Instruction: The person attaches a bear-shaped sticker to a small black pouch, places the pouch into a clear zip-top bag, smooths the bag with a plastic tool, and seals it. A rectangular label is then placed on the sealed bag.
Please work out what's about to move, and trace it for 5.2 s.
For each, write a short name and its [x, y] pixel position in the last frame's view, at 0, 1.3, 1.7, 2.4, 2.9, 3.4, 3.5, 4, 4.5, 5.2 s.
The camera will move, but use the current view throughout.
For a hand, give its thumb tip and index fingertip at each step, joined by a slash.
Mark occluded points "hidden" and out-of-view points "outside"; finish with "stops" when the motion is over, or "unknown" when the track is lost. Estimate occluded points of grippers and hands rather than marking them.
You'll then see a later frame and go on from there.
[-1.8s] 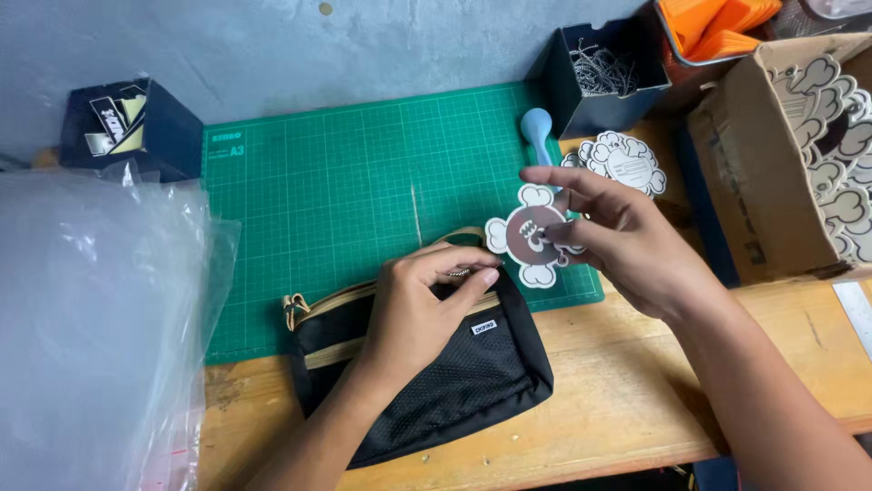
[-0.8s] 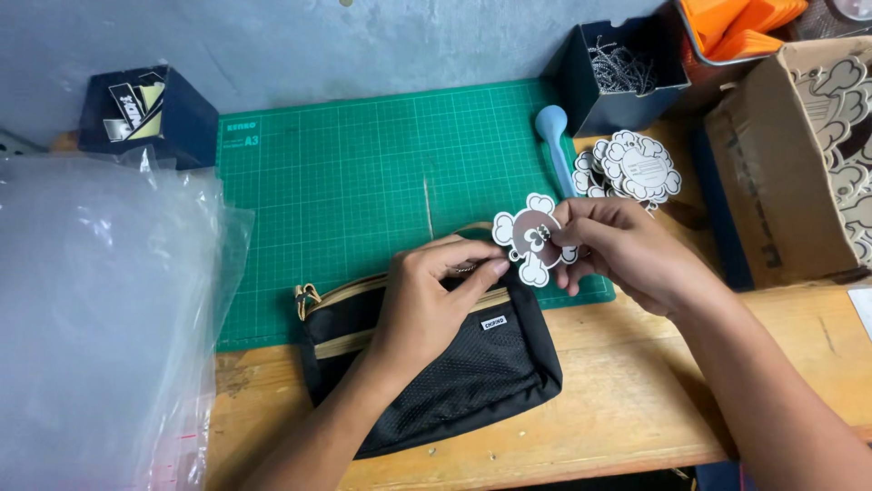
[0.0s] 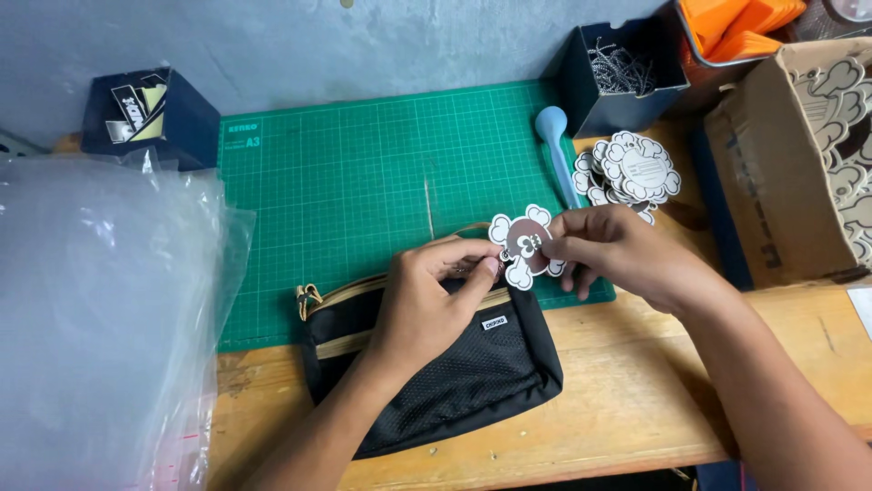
brown and white skull-and-bones tag: [527, 245] [529, 267] [515, 285] [500, 315] [511, 290] [529, 287] [528, 294] [496, 305] stops
left hand: [494, 261]/[505, 255] [503, 257]/[500, 261] [492, 249]/[488, 262] [501, 256]/[497, 266] [459, 258]/[493, 227] [488, 250]/[497, 233] [489, 251]/[495, 233] [496, 256]/[499, 237] [500, 258]/[490, 209] [497, 262]/[503, 241]
right hand: [540, 249]/[543, 263] [542, 249]/[543, 214] [522, 279]/[506, 240] [504, 279]/[507, 273] [507, 261]/[511, 260] [507, 264]/[510, 256] [507, 262]/[513, 260] [501, 263]/[511, 267] [516, 259]/[525, 254] [509, 259]/[507, 260]

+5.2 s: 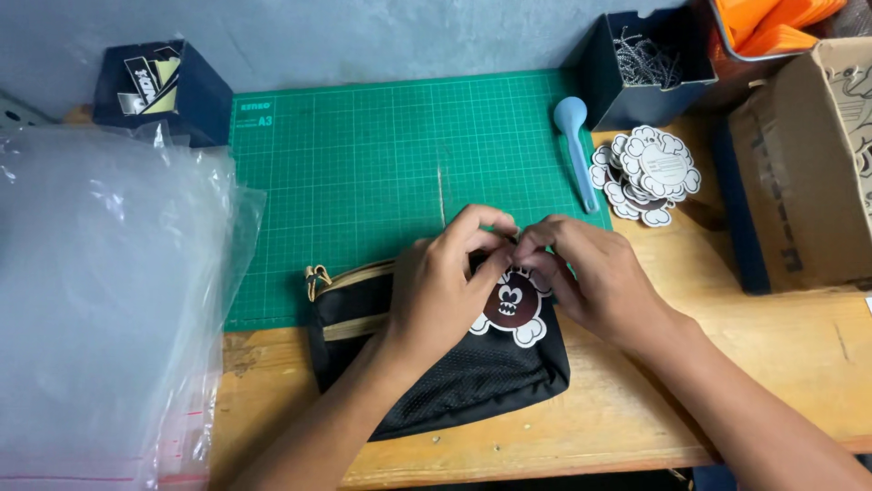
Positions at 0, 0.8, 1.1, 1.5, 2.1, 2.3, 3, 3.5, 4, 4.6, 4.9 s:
brown and white skull-and-bones tag: [511, 301] [520, 301] [532, 298] [523, 293] [515, 268] [517, 263] [526, 263] [527, 259] [525, 258] [520, 257] [518, 259]
left hand: [509, 253]/[515, 232] [522, 249]/[522, 256] [514, 256]/[511, 255] [510, 248]/[505, 247] [505, 223]/[504, 231] [508, 212]/[507, 222] [500, 222]/[513, 221] [500, 220]/[511, 220] [495, 220]/[511, 214] stops
right hand: [521, 251]/[519, 252] [526, 236]/[522, 232] [524, 242]/[521, 237] [521, 238]/[524, 239] [519, 222]/[525, 223] [516, 221]/[524, 222] [504, 224]/[514, 212] [513, 217]/[518, 215] stops

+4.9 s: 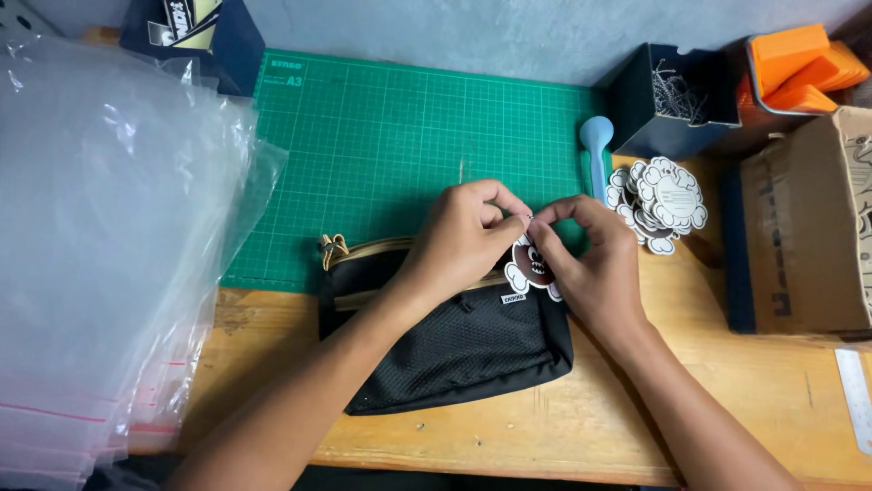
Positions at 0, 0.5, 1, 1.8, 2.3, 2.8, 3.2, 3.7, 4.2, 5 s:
left hand: [524, 227]/[534, 218] [515, 227]/[530, 226] [514, 221]/[529, 216] [517, 226]/[523, 224] [518, 223]/[507, 226] [516, 228]/[522, 219] [523, 239]/[521, 224] [517, 239]/[524, 235] [510, 220]/[518, 218] [164, 425]/[191, 414]
right hand: [532, 223]/[536, 224] [538, 224]/[541, 228] [532, 228]/[539, 229] [531, 229]/[538, 229] [526, 233]/[529, 225] [519, 235]/[523, 229] [535, 226]/[542, 222] [537, 222]/[545, 212] [545, 224]/[546, 213] [450, 255]/[449, 252]

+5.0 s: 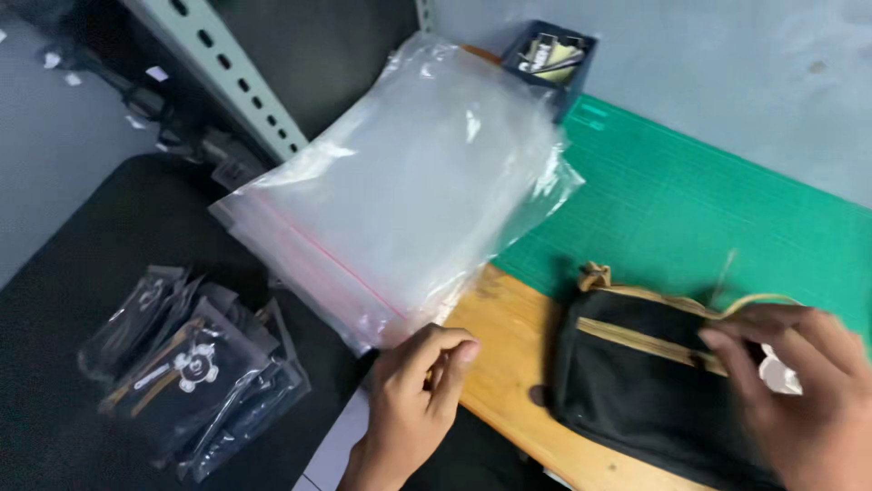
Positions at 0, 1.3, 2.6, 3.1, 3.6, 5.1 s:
single clear zip-top bag: hidden [378, 193] [386, 189] [385, 190] [548, 203] [738, 242]
left hand: [468, 350]/[472, 351] [398, 330]/[388, 301] [402, 291]/[397, 272] [404, 302]/[396, 273] [419, 314]/[420, 275] [743, 364]/[729, 340]
right hand: [711, 328]/[714, 326] [445, 287]/[437, 285] [430, 305]/[437, 306] [440, 296]/[446, 299] [723, 260]/[721, 269] [813, 370]/[863, 354]

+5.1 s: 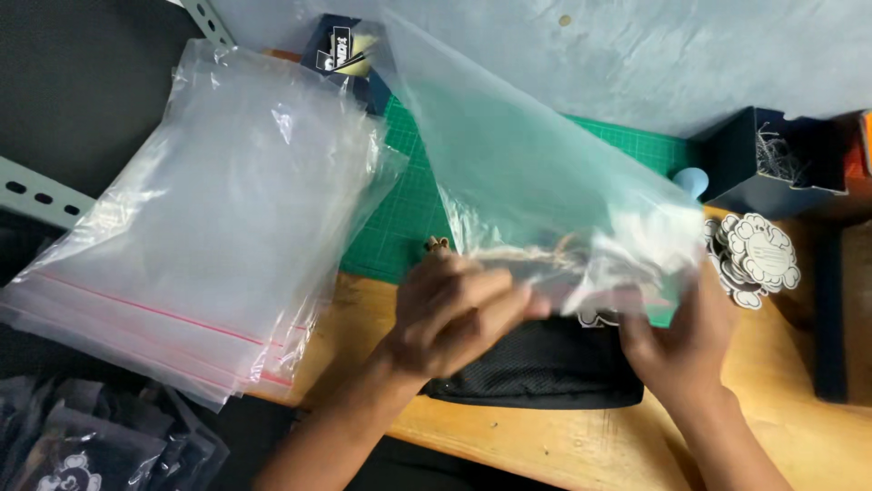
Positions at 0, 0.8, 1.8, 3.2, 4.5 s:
single clear zip-top bag: [545, 191] [469, 224] stops
stack of large clear zip-top bags: [218, 225] [218, 225] [255, 168] [277, 172] [357, 136]
left hand: [549, 305]/[525, 288] [499, 339]/[492, 335] [221, 409]/[240, 370] [197, 382]/[228, 373] [189, 391]/[213, 313]
right hand: [627, 287]/[657, 261] [611, 256]/[626, 216] [285, 184]/[300, 195] [269, 208]/[275, 229] [288, 162]/[309, 183]

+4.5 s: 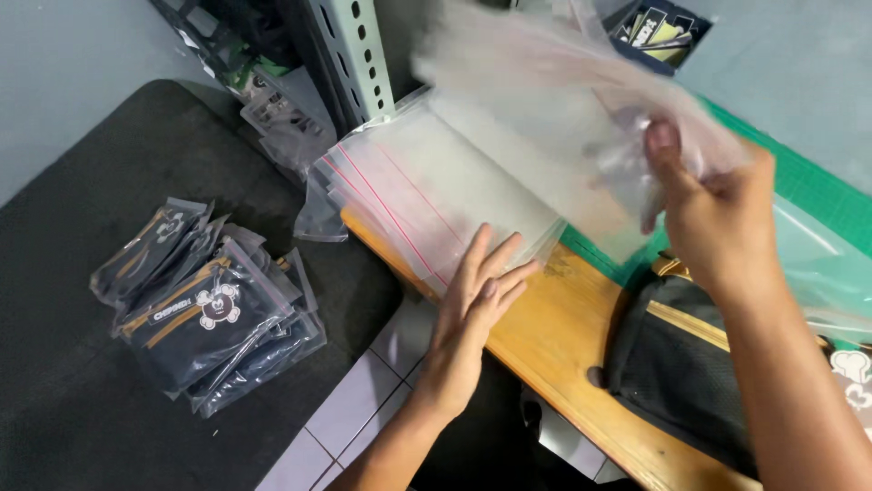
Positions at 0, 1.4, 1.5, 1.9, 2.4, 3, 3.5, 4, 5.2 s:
stack of large clear zip-top bags: [572, 116] [613, 105] [536, 130] [520, 126] stops
bundle of smaller clear zip-top bags: hidden hidden hidden [440, 270] [492, 224] [378, 351] [222, 456] outside outside
left hand: [489, 286]/[487, 226] [491, 289]/[503, 239] [460, 265]/[479, 206] [454, 255]/[409, 220] [438, 252]/[391, 202] [262, 390]/[257, 359] outside/[133, 490] outside [433, 334]/[435, 325]
right hand: [653, 122]/[628, 147] [706, 114]/[697, 144] [634, 191]/[615, 216] [567, 359]/[497, 280] [492, 408]/[475, 370] [534, 358]/[524, 329] [321, 397]/[327, 394] [120, 385]/[121, 373] [533, 312]/[531, 262]

